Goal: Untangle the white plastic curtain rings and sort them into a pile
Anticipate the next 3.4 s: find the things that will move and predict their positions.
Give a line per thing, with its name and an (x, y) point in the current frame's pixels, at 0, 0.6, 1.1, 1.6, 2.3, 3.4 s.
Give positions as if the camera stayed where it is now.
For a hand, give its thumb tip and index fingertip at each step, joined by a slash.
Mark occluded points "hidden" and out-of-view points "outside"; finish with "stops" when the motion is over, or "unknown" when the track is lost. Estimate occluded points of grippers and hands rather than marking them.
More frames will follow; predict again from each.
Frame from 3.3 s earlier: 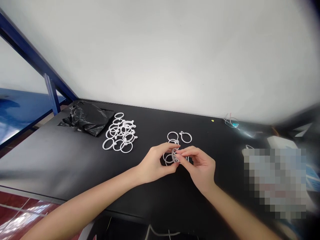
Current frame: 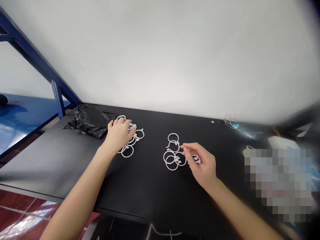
white plastic curtain ring: (173, 138) (175, 138) (184, 137) (184, 149) (173, 136) (180, 162)
white plastic curtain ring: (174, 146) (174, 146) (175, 142) (176, 157) (179, 154) hidden
left hand: (134, 127)/(132, 123) (175, 134)/(172, 132) (178, 132)/(176, 135) (178, 141)/(182, 142) (169, 131)/(171, 131) (182, 153)/(178, 162)
right hand: (186, 151)/(183, 148) (187, 151)/(183, 150) (188, 147)/(191, 139) (179, 156)/(178, 151) (182, 150)/(179, 147) (182, 162)/(181, 163)

